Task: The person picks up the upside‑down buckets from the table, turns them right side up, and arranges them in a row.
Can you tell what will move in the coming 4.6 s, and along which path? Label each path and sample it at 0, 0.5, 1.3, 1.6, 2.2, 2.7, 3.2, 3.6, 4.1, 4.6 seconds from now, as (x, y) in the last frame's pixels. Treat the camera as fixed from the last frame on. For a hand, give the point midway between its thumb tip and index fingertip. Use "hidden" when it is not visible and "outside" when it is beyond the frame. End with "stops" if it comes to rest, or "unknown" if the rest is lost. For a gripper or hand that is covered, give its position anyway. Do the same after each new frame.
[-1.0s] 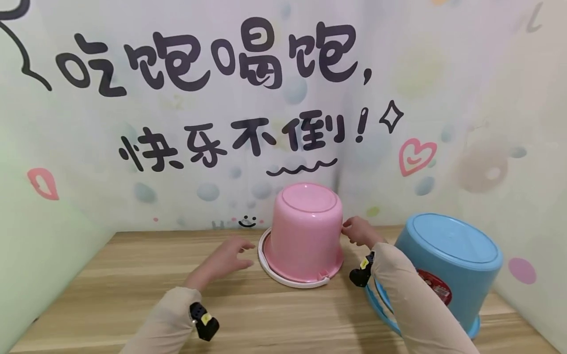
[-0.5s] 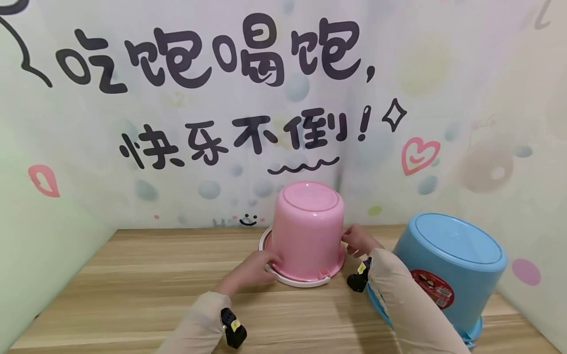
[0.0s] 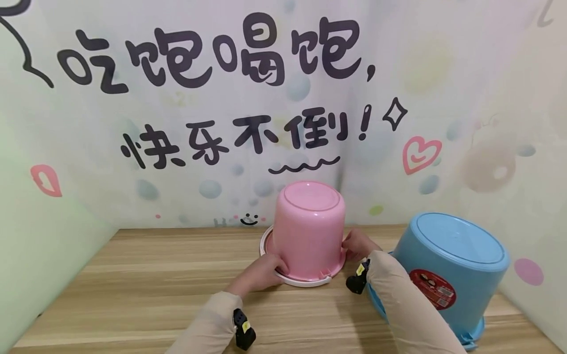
pink plastic bucket with white handle: (307, 233) (308, 232) (307, 230) (306, 225) (303, 219) (300, 216) (297, 216) (295, 220) (294, 224) (294, 225)
left hand: (283, 277) (283, 280) (283, 275) (282, 271) (280, 267) (279, 263) (280, 261) (277, 256) (273, 248) (271, 233)
right hand: (342, 248) (344, 255) (343, 253) (340, 248) (339, 240) (340, 236) (342, 239) (340, 242) (341, 236) (341, 223)

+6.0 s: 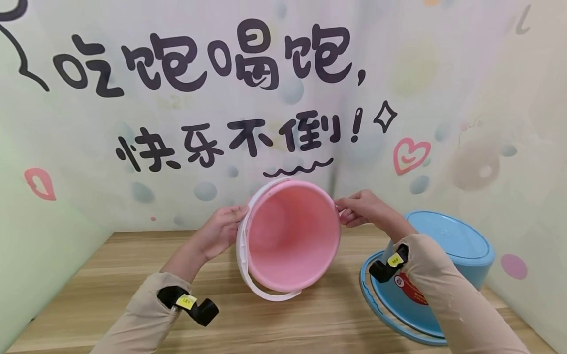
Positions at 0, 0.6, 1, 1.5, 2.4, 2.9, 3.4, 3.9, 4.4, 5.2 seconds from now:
pink plastic bucket with white handle: (290, 234) (289, 234) (287, 231) (284, 223) (283, 230) (283, 237) (283, 242) (280, 243) stops
left hand: (254, 210) (247, 205) (243, 201) (237, 197) (232, 195) (233, 199) (234, 204) (230, 206) (228, 208) (224, 220)

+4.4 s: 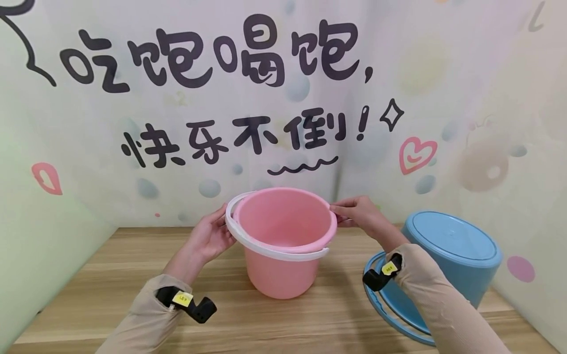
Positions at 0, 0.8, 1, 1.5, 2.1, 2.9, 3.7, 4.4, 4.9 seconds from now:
left hand: (233, 206) (228, 218) (229, 223) (230, 232) (234, 235) (237, 251) (266, 283) (321, 292) (352, 288)
right hand: (328, 208) (328, 208) (329, 208) (328, 208) (328, 208) (341, 216) (365, 240) (388, 271) (414, 292)

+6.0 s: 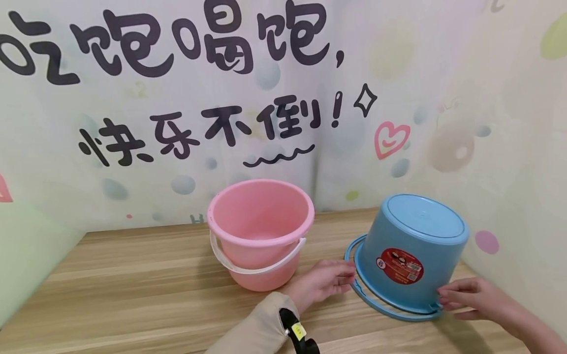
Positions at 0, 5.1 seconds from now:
blue plastic bucket with red label: (410, 255) (405, 231)
left hand: (355, 267) (386, 274)

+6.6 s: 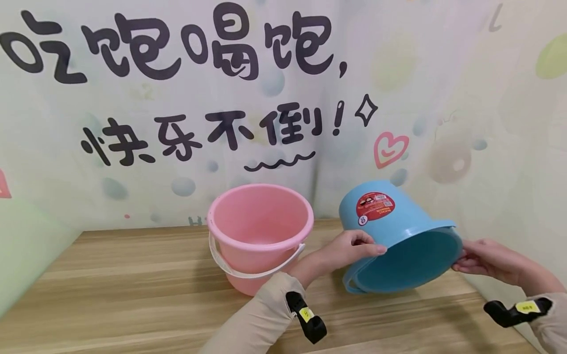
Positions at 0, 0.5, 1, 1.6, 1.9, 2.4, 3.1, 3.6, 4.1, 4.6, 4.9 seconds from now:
blue plastic bucket with red label: (397, 238) (397, 241) (396, 244) (395, 243) (394, 243) (397, 242) (395, 237) (395, 234) (395, 229) (391, 228) (388, 228)
left hand: (377, 250) (373, 243) (370, 229) (365, 220) (362, 219) (356, 216) (354, 213) (352, 208) (349, 204) (341, 202) (338, 202)
right hand: (453, 252) (453, 241) (451, 233) (450, 227) (447, 226) (444, 220) (443, 223) (448, 233) (448, 239) (446, 223) (441, 217)

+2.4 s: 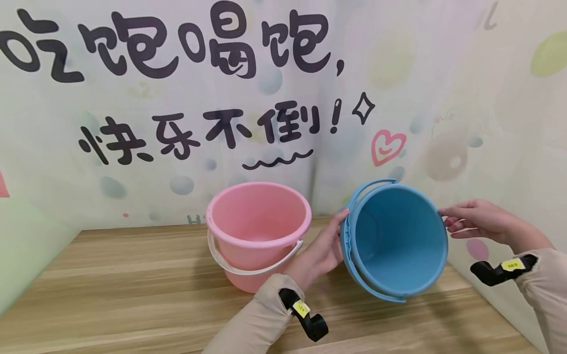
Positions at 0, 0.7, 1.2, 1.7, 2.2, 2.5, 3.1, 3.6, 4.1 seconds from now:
blue plastic bucket with red label: (393, 239) (392, 234) (392, 231) (392, 226) (387, 225) (385, 225) (379, 227) (375, 231) (375, 232)
left hand: (354, 213) (351, 210) (350, 205) (346, 202) (338, 199) (335, 199) (331, 202) stops
right hand: (440, 216) (439, 219) (444, 230) (444, 235) (442, 220) (437, 214) (427, 207) (422, 208) (419, 208)

